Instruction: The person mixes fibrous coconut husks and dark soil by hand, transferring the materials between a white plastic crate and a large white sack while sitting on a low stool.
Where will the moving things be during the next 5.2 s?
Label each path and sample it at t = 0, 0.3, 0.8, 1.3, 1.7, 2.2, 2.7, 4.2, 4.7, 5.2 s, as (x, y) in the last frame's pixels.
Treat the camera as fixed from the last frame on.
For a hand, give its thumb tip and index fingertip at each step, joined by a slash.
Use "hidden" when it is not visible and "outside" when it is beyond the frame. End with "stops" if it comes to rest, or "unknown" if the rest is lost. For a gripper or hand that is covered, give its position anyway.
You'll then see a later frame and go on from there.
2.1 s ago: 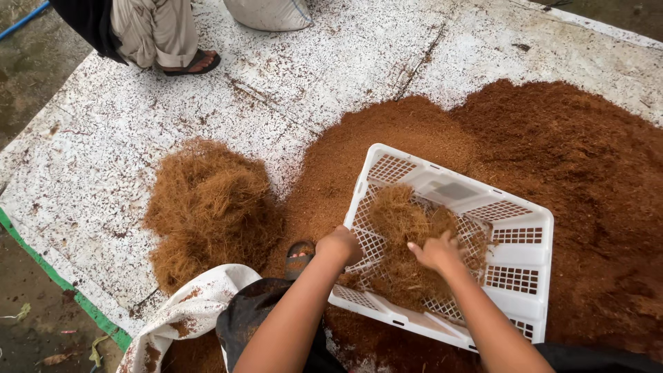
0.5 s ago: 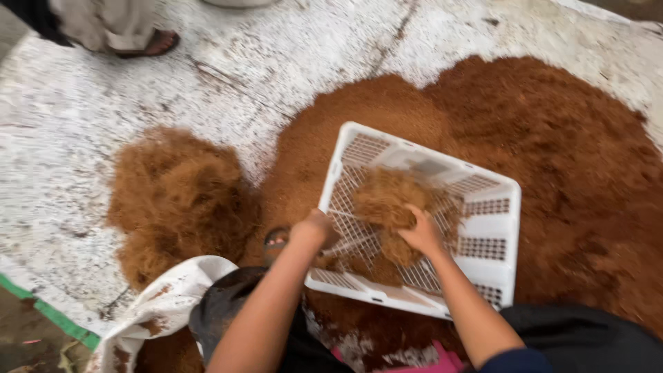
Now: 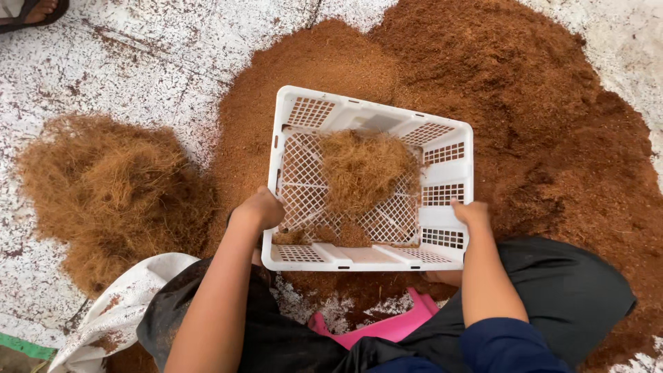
white plastic crate: (368, 181) (359, 149) (378, 139) (375, 141) (386, 167) (389, 170) (387, 166) (388, 163) (389, 164) (392, 170)
clump of coconut fibers: (365, 171) (344, 137) (408, 122) (393, 99) (394, 157) (394, 168) stops
left hand: (283, 212)/(265, 207) (222, 160)/(222, 172) (221, 158)/(231, 174) (247, 150)/(250, 172) (305, 190)/(296, 191) (317, 192)/(294, 193) (317, 186)/(294, 189) (324, 185)/(299, 183) (327, 184)/(301, 182) (328, 183)/(304, 181)
right hand: (450, 201)/(476, 207) (476, 160)/(485, 154) (542, 139)/(526, 133) (514, 144)/(509, 137) (469, 191)/(486, 205) (326, 223)/(316, 221) (334, 184)/(341, 194) (351, 193)/(354, 191) (328, 195)/(329, 187) (331, 192)/(332, 189)

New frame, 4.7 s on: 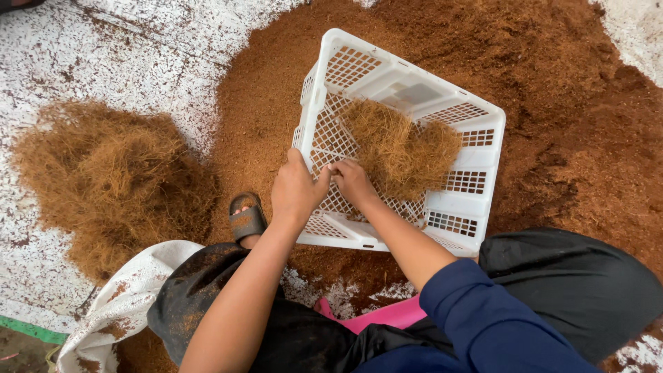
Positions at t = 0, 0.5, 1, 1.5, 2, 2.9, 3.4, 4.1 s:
white plastic crate: (396, 147) (398, 153) (400, 157) (373, 139) (432, 140) (389, 123) (399, 91) (389, 135)
clump of coconut fibers: (401, 150) (401, 150) (401, 150) (385, 138) (391, 150) (369, 70) (401, 101) (383, 145)
left hand: (330, 169)/(304, 167) (332, 168)/(307, 166) (327, 165)/(302, 166) (263, 147)/(258, 149) (236, 153)/(232, 171) (233, 134)/(242, 166) (218, 134)/(231, 168) (238, 150)/(248, 178)
right hand: (332, 180)/(332, 172) (335, 177)/(336, 174) (370, 170)/(366, 171) (482, 163)/(486, 167) (543, 134)/(537, 123) (546, 115)/(552, 100) (587, 111)/(586, 87) (542, 129)/(547, 110)

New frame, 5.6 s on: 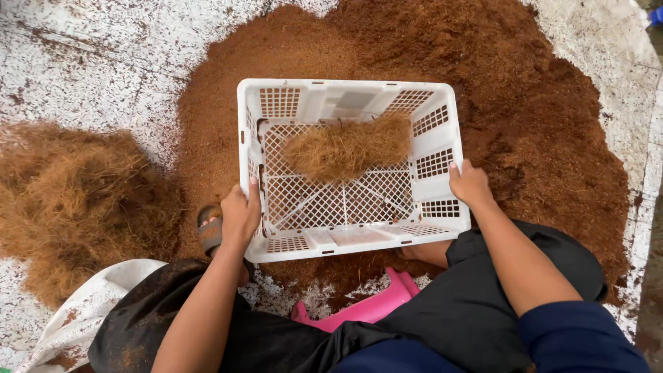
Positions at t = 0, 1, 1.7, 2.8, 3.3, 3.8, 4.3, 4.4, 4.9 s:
clump of coconut fibers: (347, 148) (306, 162) (253, 99) hidden hidden hidden hidden hidden hidden
left hand: (252, 178)/(250, 201) (270, 184)/(263, 206) (308, 231)/(297, 232) (297, 188)/(293, 181) (235, 201)/(282, 167) outside outside outside outside
right hand: (449, 165)/(461, 167) (319, 176)/(305, 155) (251, 119)/(260, 105) (303, 151)/(299, 160) (310, 165)/(301, 151) (138, 356)/(129, 358) (193, 354)/(208, 338) (189, 337)/(203, 319) (167, 353)/(194, 312)

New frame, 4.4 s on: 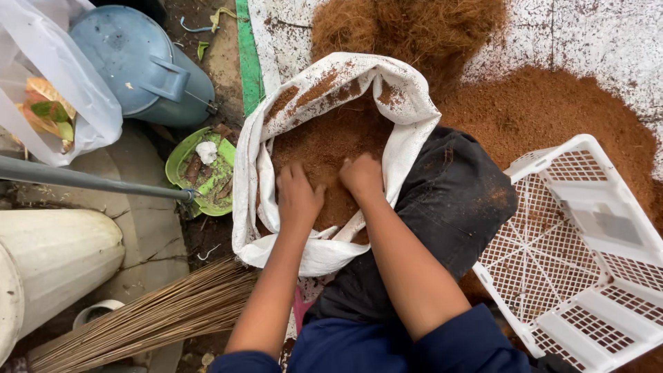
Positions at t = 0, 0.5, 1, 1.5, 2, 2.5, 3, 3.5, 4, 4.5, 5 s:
double handful of brown coco peat: hidden hidden hidden hidden hidden (335, 201) (330, 178) (327, 173) (326, 168) (351, 140) outside
left hand: (321, 186)/(301, 164) (336, 170)/(326, 152) (315, 233)/(304, 174) (310, 224)/(306, 183) (344, 235)/(310, 152) (333, 239)/(315, 167) (318, 201)/(312, 142) (346, 205)/(305, 157) (342, 197)/(297, 152) (363, 179)/(322, 118) outside
right hand: (349, 160)/(362, 164) (344, 150)/(365, 154) (341, 137)/(343, 142) (307, 154)/(326, 138) (341, 131)/(349, 133) (319, 158)/(335, 164) (314, 154)/(325, 151) (321, 170)/(323, 141) (329, 169)/(323, 131) (366, 138)/(341, 108) outside

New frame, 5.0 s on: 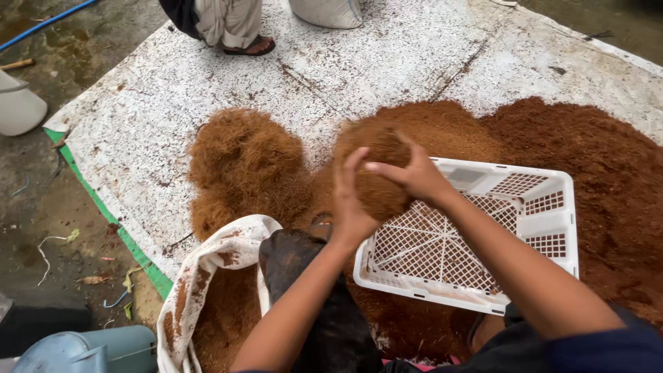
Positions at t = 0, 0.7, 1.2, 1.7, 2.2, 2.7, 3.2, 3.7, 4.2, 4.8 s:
double handful of brown coco peat: (373, 168) (457, 221) (456, 242) (458, 240) (463, 226) (456, 216) (440, 221) (449, 229) (453, 226) (453, 224)
left hand: (402, 206)/(367, 147) (467, 241)/(456, 186) (439, 245)/(468, 191) (461, 241)/(464, 221) (439, 234)/(446, 239) (460, 222)/(459, 201) (445, 191)/(459, 195) (467, 245)/(450, 188) (463, 233)/(461, 206) (444, 224)/(456, 209)
right hand: (365, 177)/(372, 139) (475, 239)/(487, 214) (481, 250)/(466, 232) (470, 262)/(469, 231) (497, 228)/(504, 200) (511, 185)/(509, 193) (495, 214)/(490, 210) (446, 234)/(453, 201) (477, 208)/(474, 202) (491, 211)/(491, 209)

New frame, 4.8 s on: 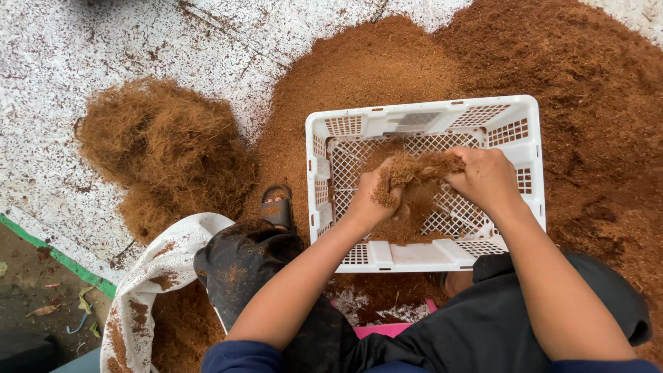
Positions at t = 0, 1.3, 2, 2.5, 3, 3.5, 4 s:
double handful of brown coco peat: (409, 178) (407, 189) (380, 206) stops
left hand: (395, 190)/(407, 169) (411, 209)/(412, 170) (381, 201)/(383, 197) (170, 357)/(171, 361) (262, 366)/(212, 352) (242, 362)/(186, 365) (263, 356)/(211, 359)
right hand: (445, 166)/(446, 163) (446, 169)/(439, 154) (414, 149)/(407, 135) (151, 344)/(147, 340) (200, 347)/(189, 307) (222, 334)/(234, 309) (222, 345)/(247, 312)

